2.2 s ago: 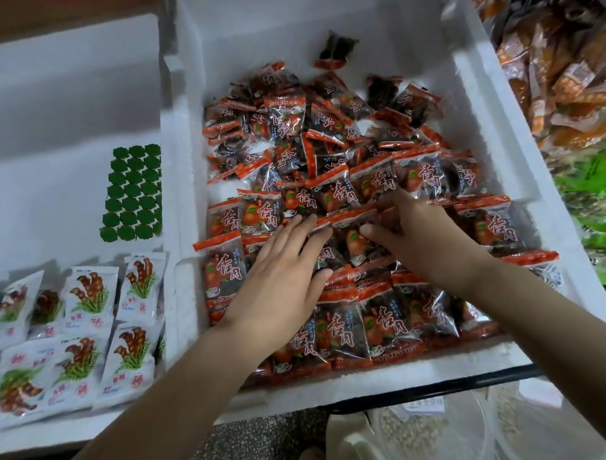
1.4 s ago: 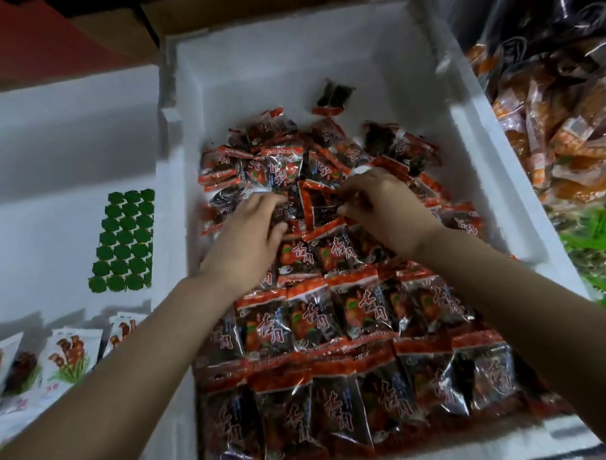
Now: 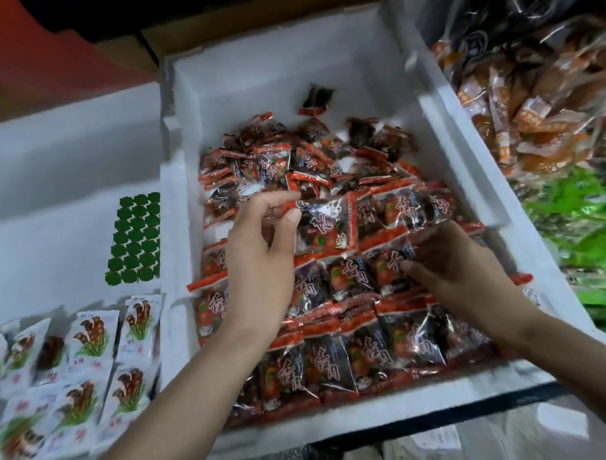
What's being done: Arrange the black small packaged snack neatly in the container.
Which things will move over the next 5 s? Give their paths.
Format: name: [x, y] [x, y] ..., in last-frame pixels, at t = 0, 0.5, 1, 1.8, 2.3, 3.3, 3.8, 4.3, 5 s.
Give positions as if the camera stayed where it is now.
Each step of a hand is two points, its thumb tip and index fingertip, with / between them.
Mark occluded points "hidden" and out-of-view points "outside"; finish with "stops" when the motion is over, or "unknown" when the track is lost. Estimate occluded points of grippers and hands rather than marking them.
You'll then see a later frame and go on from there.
black snack packet with red edges: [324, 225] [350, 247] [417, 263] [423, 258] [436, 258] stops
black snack packet with red edges: hidden hidden hidden hidden hidden [336, 155] [350, 184] [404, 231] [499, 233]
black snack packet with red edges: hidden hidden hidden hidden hidden [299, 186] [328, 175] [367, 221] [382, 227]
left hand: [296, 205]/[304, 193] [319, 210]/[341, 209] [411, 208]/[433, 209] [398, 283]/[401, 225] [383, 253]/[390, 215] [300, 176]/[285, 171] [325, 160]/[345, 166] [398, 211]/[362, 193] [395, 206]/[401, 203]
right hand: [395, 263]/[412, 243] [394, 254]/[396, 244] [426, 278]/[425, 270] [424, 248]/[433, 233] [402, 200]/[405, 186] [329, 150]/[324, 137] [344, 188]/[351, 151] [396, 250]/[406, 201] [524, 240]/[537, 243]

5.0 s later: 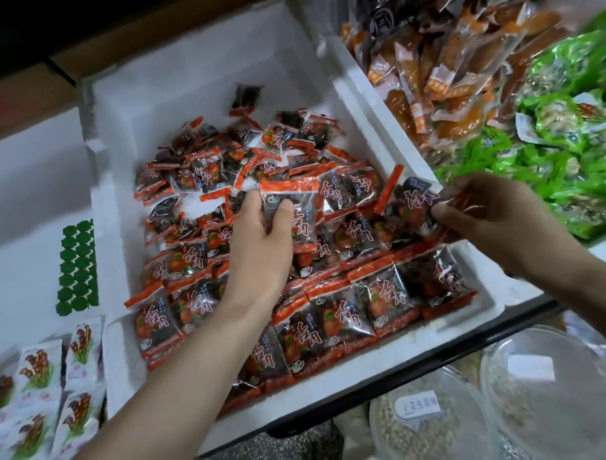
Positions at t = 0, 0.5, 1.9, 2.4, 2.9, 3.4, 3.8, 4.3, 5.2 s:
black snack packet with red edges: [412, 201] [391, 218] [404, 226] stops
black snack packet with red edges: [292, 214] [313, 227] hidden [316, 251] stops
black snack packet with red edges: hidden hidden hidden [273, 130] [274, 137] [258, 137] [253, 154] [282, 201] [281, 184]
black snack packet with red edges: hidden hidden hidden hidden [300, 134] [302, 133] [300, 138] [322, 192] [311, 142]
left hand: [294, 192]/[297, 189] [313, 208]/[297, 235] [345, 230]/[345, 207] [303, 175]/[310, 161] [284, 133]/[267, 128] [265, 127]/[249, 129] [262, 142]/[250, 152] [296, 202]/[279, 179] [279, 165]/[284, 166]
right hand: [427, 204]/[436, 205] [399, 210]/[429, 203] [340, 191]/[323, 151] [323, 141]/[319, 110] [291, 149]/[300, 130] [298, 133]/[309, 114] [298, 113]/[303, 124] [313, 161]/[307, 165] [339, 149]/[335, 153]

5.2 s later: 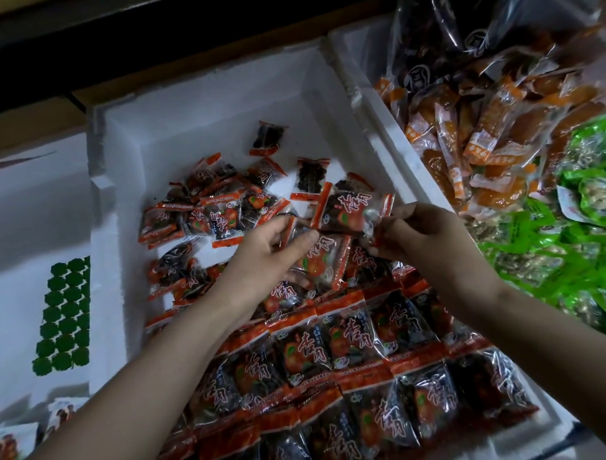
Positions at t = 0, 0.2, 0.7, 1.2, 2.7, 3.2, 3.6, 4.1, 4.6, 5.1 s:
black snack packet with red edges: [317, 256] [304, 257] [310, 263] [313, 267] [314, 272] stops
black snack packet with red edges: [352, 211] [345, 223] [355, 236] [352, 250] stops
black snack packet with red edges: hidden hidden hidden [326, 217] [325, 215] [279, 190] [235, 218] [180, 270] [226, 303] [236, 302]
black snack packet with red edges: [355, 185] [355, 185] [355, 185] [355, 185] [343, 187] [325, 169] [309, 203] [266, 261] [277, 288] [283, 288]
left hand: [317, 236]/[318, 232] [312, 229]/[316, 225] [331, 240]/[327, 221] [330, 276]/[317, 223] [343, 221]/[329, 211] [289, 189]/[275, 186] [249, 212]/[230, 221] [195, 255]/[182, 258] [228, 294]/[213, 276] [234, 290]/[218, 269]
right hand: [382, 220]/[380, 227] [364, 250]/[369, 254] [342, 232]/[346, 225] [343, 249]/[342, 213] [340, 195]/[320, 181] [331, 170]/[328, 165] [307, 194]/[305, 192] [256, 254]/[250, 255] [254, 269]/[241, 259] [270, 262]/[240, 245]

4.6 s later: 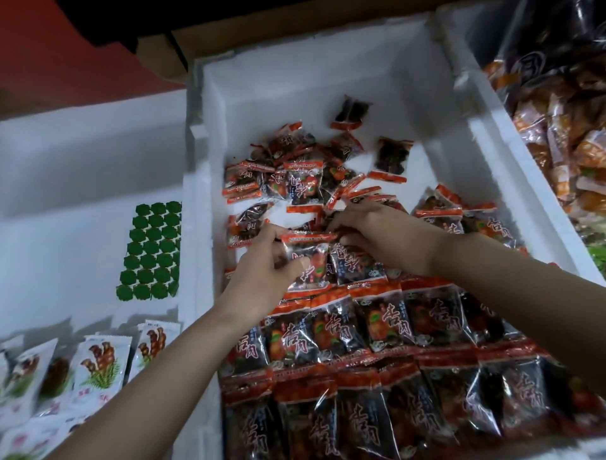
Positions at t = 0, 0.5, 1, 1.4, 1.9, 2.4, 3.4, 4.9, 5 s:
black snack packet with red edges: [309, 263] [317, 264] stops
black snack packet with red edges: [305, 185] [305, 185] [305, 185] [313, 176] [308, 178] [197, 222] [242, 271] [234, 278] [234, 278]
black snack packet with red edges: hidden hidden [378, 200] [372, 190] [369, 171] [274, 244] [284, 274] stops
black snack packet with red edges: hidden hidden hidden hidden hidden hidden [241, 214] [259, 215] [257, 218]
left hand: [313, 253]/[298, 235] [317, 252]/[303, 229] [319, 201]/[306, 173] [326, 192]/[307, 151] [320, 176]/[316, 160] [211, 207]/[193, 198] [246, 251]/[245, 229] [239, 195]/[235, 184] [231, 199]/[228, 185]
right hand: [338, 235]/[323, 224] [353, 231]/[327, 209] [369, 190]/[365, 171] [369, 214]/[372, 173] [355, 162]/[367, 153] [259, 217]/[261, 215] [267, 243]/[254, 236] [240, 222]/[253, 225] [237, 225]/[241, 225]

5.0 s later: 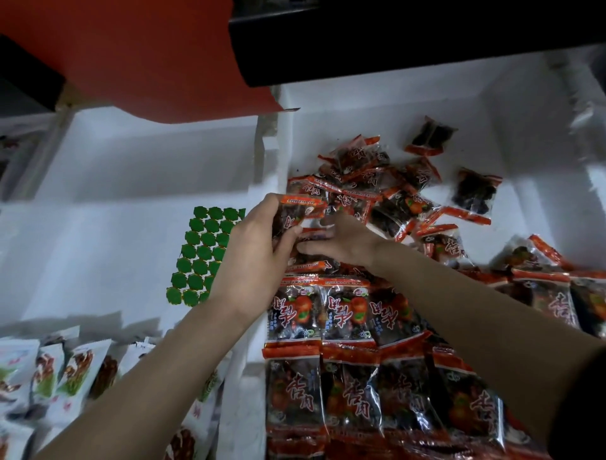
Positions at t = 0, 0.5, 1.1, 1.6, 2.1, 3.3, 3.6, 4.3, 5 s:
black snack packet with red edges: [298, 218] [249, 218] [199, 367] outside outside outside outside outside outside
black snack packet with red edges: [317, 242] [323, 209] outside outside outside outside outside outside outside
left hand: [301, 224]/[301, 211] [263, 220]/[258, 204] [215, 361]/[220, 348] outside outside outside outside outside [360, 269]/[360, 241]
right hand: [296, 246]/[300, 247] [329, 199]/[328, 191] [305, 427]/[304, 452] outside outside outside outside outside/[364, 448] [427, 272]/[413, 250]

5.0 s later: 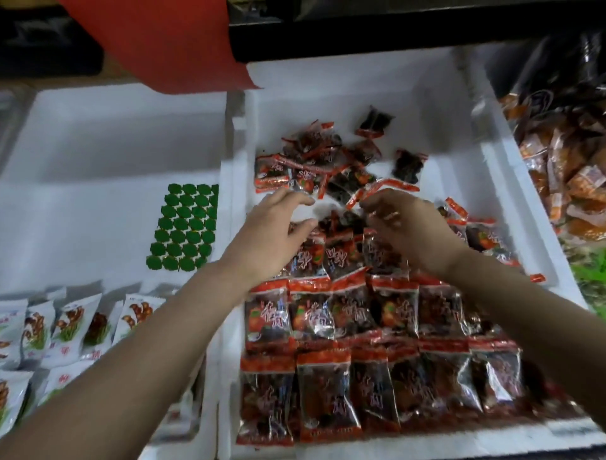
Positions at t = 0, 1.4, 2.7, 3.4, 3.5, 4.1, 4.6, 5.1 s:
black snack packet with red edges: [271, 173] [280, 175] [229, 192] [254, 196] [247, 196] [252, 204] [290, 198] [290, 195]
black snack packet with red edges: [308, 180] [315, 170] [252, 185] hidden hidden hidden hidden hidden
black snack packet with red edges: hidden hidden [281, 170] [314, 173] [317, 203] [301, 222] hidden hidden
black snack packet with red edges: [381, 210] [381, 210] [381, 210] [381, 210] [381, 210] [382, 210] [382, 210] [351, 199]
left hand: [316, 217]/[317, 198] [304, 156]/[296, 159] [253, 172]/[238, 165] [252, 166]/[255, 168] [245, 169]/[248, 169] [249, 176]/[256, 176] [290, 165]/[296, 163] [291, 163]/[300, 159]
right hand: [367, 219]/[357, 204] [308, 171]/[309, 162] [279, 180]/[282, 184] [319, 159]/[322, 160] [317, 187]/[322, 187] [303, 211]/[303, 198] [382, 219]/[376, 194] [351, 186]/[359, 185]

